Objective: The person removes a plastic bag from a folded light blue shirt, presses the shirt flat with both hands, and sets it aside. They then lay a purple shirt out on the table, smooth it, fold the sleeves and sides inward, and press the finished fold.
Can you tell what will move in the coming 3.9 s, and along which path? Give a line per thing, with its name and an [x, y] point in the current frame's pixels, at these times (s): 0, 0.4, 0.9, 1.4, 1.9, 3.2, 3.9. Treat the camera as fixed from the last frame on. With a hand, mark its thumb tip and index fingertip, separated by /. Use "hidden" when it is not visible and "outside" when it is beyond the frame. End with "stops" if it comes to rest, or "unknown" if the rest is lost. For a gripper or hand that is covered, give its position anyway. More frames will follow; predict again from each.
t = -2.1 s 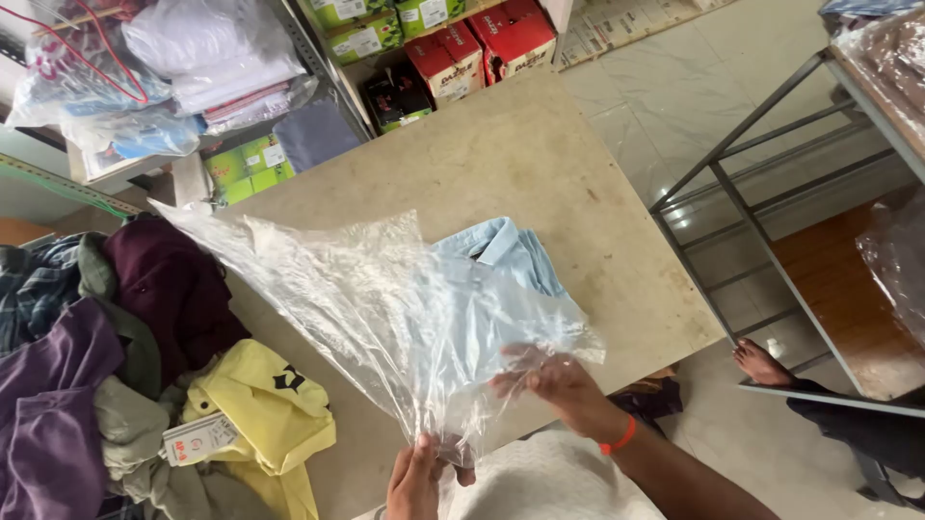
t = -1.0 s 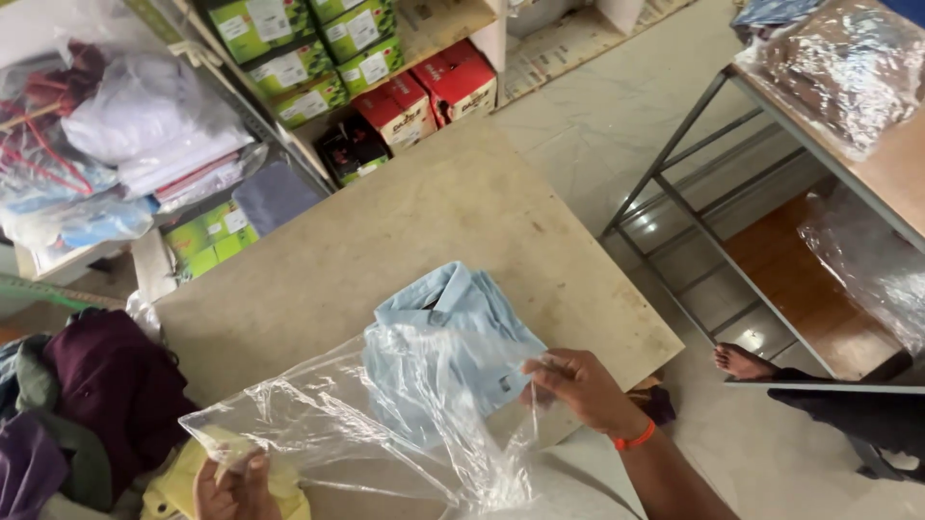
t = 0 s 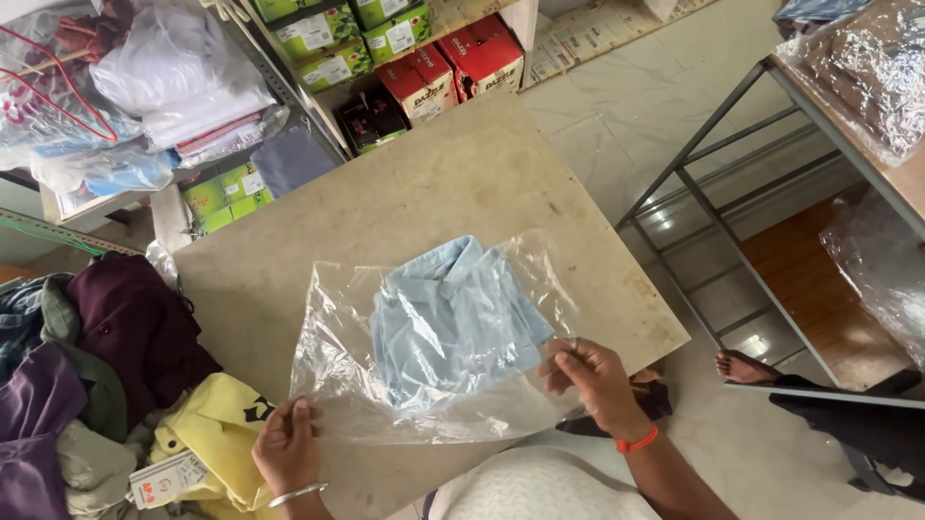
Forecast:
clear plastic bag: [431, 344] [406, 310] [332, 293] [312, 281] [322, 298] [308, 283] [327, 279]
folded light blue shirt: [455, 324] [455, 324] [455, 324] [438, 310] [457, 317] [434, 318] [522, 337]
left hand: [304, 403]/[306, 399] [391, 426]/[325, 366] [371, 394]/[349, 363] [374, 374]/[340, 344] [341, 386]/[322, 378] [339, 378]/[325, 366] [373, 361]/[341, 335]
right hand: [562, 357]/[547, 347] [506, 371]/[496, 335] [475, 367]/[443, 376] [443, 334]/[433, 302] [453, 331]/[442, 290] [498, 315]/[522, 291] [587, 356]/[592, 367]

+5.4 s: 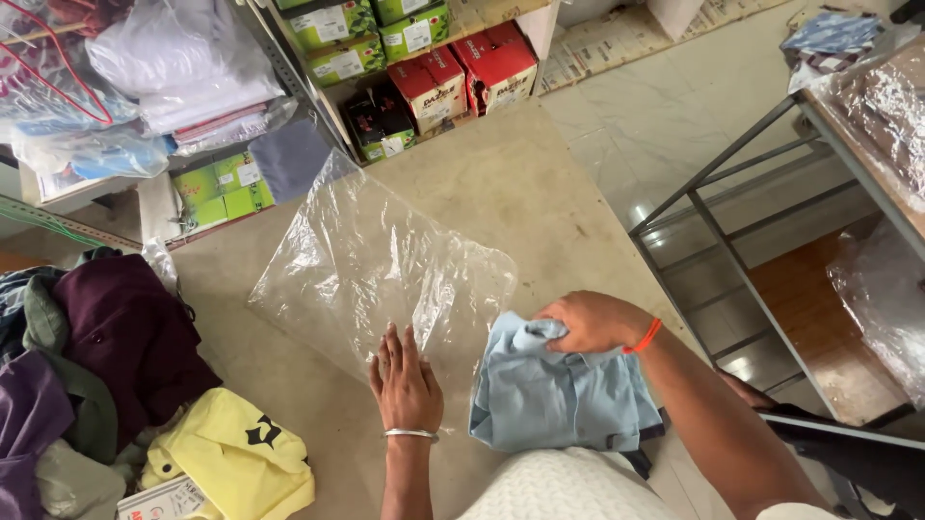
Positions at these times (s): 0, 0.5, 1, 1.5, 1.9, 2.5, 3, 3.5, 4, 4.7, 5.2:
clear plastic bag: [383, 282] [376, 275] [343, 275] [368, 272] [358, 261] [331, 270] [390, 234] [462, 237] [455, 253] [452, 266] [445, 309]
folded light blue shirt: [561, 387] [515, 358] [504, 344] [499, 326] [497, 315] [476, 315] [488, 327] [504, 371] [499, 375] [505, 378] [506, 398]
left hand: [421, 360]/[406, 326] [423, 364]/[409, 328] [431, 365]/[419, 332] [434, 376]/[388, 347] [424, 386]/[400, 357] [432, 386]/[386, 358] [411, 364]/[400, 320] [413, 365]/[414, 343] [417, 381]/[392, 362] [431, 411]/[404, 387] [450, 483]/[416, 445]
right hand: [551, 352]/[533, 329] [508, 310]/[506, 297] [483, 291]/[489, 260] [482, 404]/[464, 348] [471, 385]/[457, 341] [470, 303]/[473, 280] [519, 277]/[515, 241] [556, 338]/[558, 333] [566, 342]/[567, 340] [581, 340]/[580, 353] [601, 381]/[589, 389]

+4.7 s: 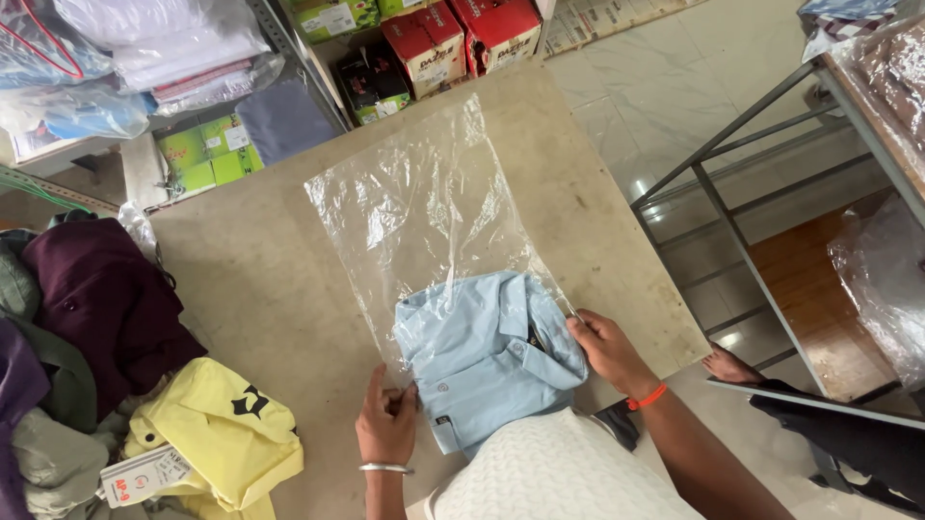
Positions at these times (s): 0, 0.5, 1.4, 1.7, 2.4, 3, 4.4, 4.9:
clear plastic bag: [437, 243] [429, 287] [438, 313] [431, 313] [495, 327] [490, 318] [496, 317] [498, 314]
folded light blue shirt: [488, 358] [489, 378] [497, 404] [481, 403] [432, 339] [450, 325] [450, 326] [453, 318]
left hand: [412, 390]/[386, 366] [430, 460]/[397, 423] [398, 469]/[404, 458] [333, 457]/[344, 447] outside/[566, 457] [377, 364]/[354, 351] [376, 362]/[362, 351] [378, 360]/[363, 347]
right hand: [567, 322]/[565, 335] [585, 363]/[573, 370] [610, 357]/[586, 363] [611, 327]/[588, 342] [614, 182]/[612, 206] [620, 320]/[612, 326] [594, 336]/[613, 326] [513, 347]/[512, 349]

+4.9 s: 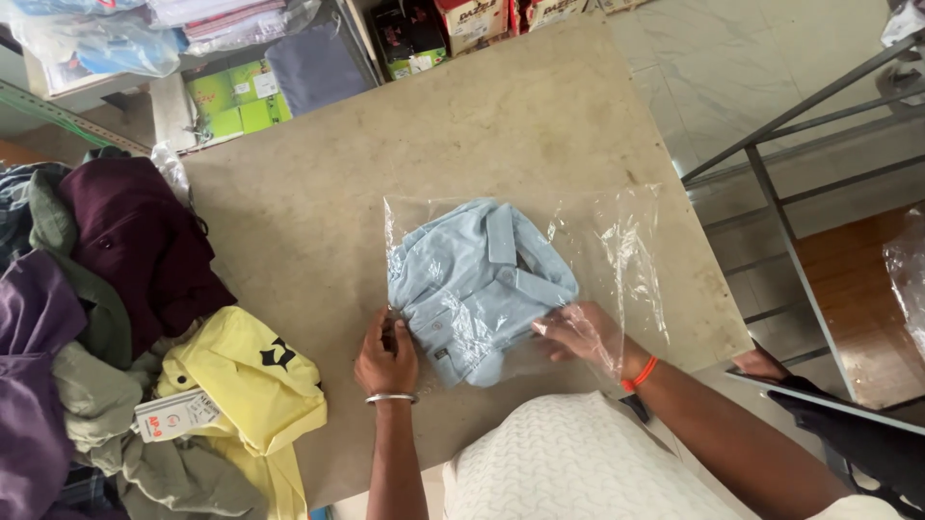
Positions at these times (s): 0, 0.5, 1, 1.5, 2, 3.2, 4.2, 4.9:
clear plastic bag: [523, 289] [515, 284] [524, 301] [514, 306] [503, 310] stops
folded light blue shirt: [477, 289] [486, 280] [548, 289] [486, 297] [479, 319] stops
left hand: [399, 323]/[384, 309] [393, 327]/[382, 313] [396, 322]/[382, 302] [423, 334]/[404, 300] [407, 351]/[325, 321] [456, 273]/[419, 241] [459, 300]/[414, 273] [463, 338]/[419, 291]
right hand: [539, 325]/[535, 326] [562, 300]/[561, 300] [599, 270]/[599, 247] [511, 272]/[512, 244] [625, 221]/[630, 198] [465, 270]/[463, 226] [470, 298]/[460, 254] [488, 363]/[482, 315]

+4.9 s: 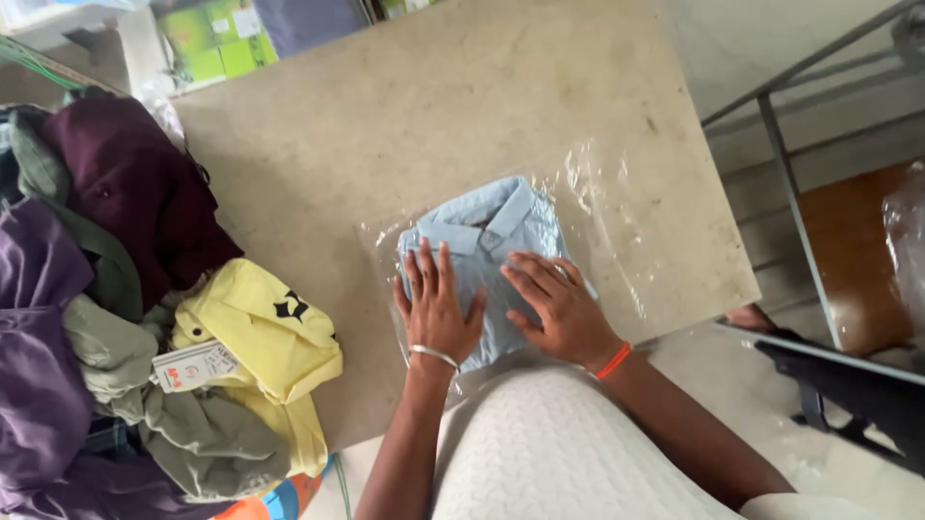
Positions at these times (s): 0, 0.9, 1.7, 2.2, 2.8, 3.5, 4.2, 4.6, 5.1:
clear plastic bag: [513, 267] [513, 267] [533, 260] [533, 273] [529, 265] [515, 246] stops
folded light blue shirt: [484, 272] [484, 272] [505, 269] [481, 294] [482, 272] [465, 252] stops
left hand: [482, 291]/[438, 244] [439, 330]/[401, 301] [417, 336]/[402, 316] [414, 325]/[420, 301] [461, 348]/[401, 314] [469, 262]/[438, 220] [469, 272]/[441, 232] [485, 296]/[433, 251] [478, 291]/[435, 247]
right hand: [510, 315]/[505, 268] [611, 251]/[620, 232] [595, 245]/[591, 242] [576, 382]/[579, 365] [636, 244]/[646, 220] [477, 275]/[478, 228] [481, 272]/[482, 229] [521, 302]/[520, 259] [524, 299]/[522, 258]

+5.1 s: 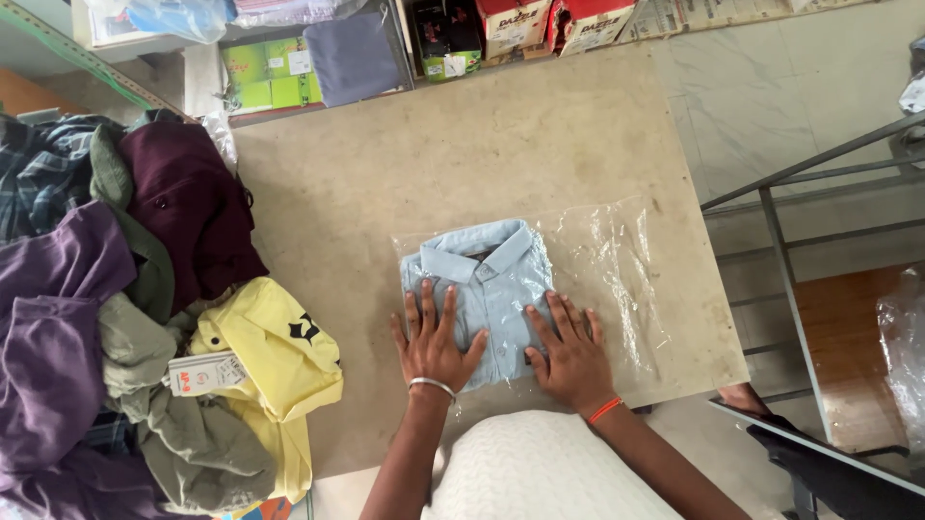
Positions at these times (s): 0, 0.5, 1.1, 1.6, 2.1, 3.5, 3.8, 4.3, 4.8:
clear plastic bag: [528, 300] [528, 300] [528, 300] [531, 301] [538, 302] [527, 315] [528, 306] [528, 320] [598, 300]
folded light blue shirt: [478, 303] [478, 303] [478, 303] [487, 297] [503, 302] [500, 307] [502, 303] [502, 310] [492, 299]
left hand: [484, 333]/[449, 287] [483, 331]/[449, 285] [411, 332]/[390, 311] [439, 332]/[430, 313] [484, 359]/[458, 308] [468, 346]/[453, 325] [475, 356]/[462, 331] [480, 375]/[448, 305] [422, 426]/[410, 351]
right hand: [528, 347]/[530, 306] [562, 356]/[577, 321] [730, 401]/[781, 395] [671, 372]/[720, 355] [659, 356]/[697, 338] [634, 402]/[639, 403] [645, 372]/[692, 339] [631, 360]/[644, 323] [726, 488]/[855, 377]

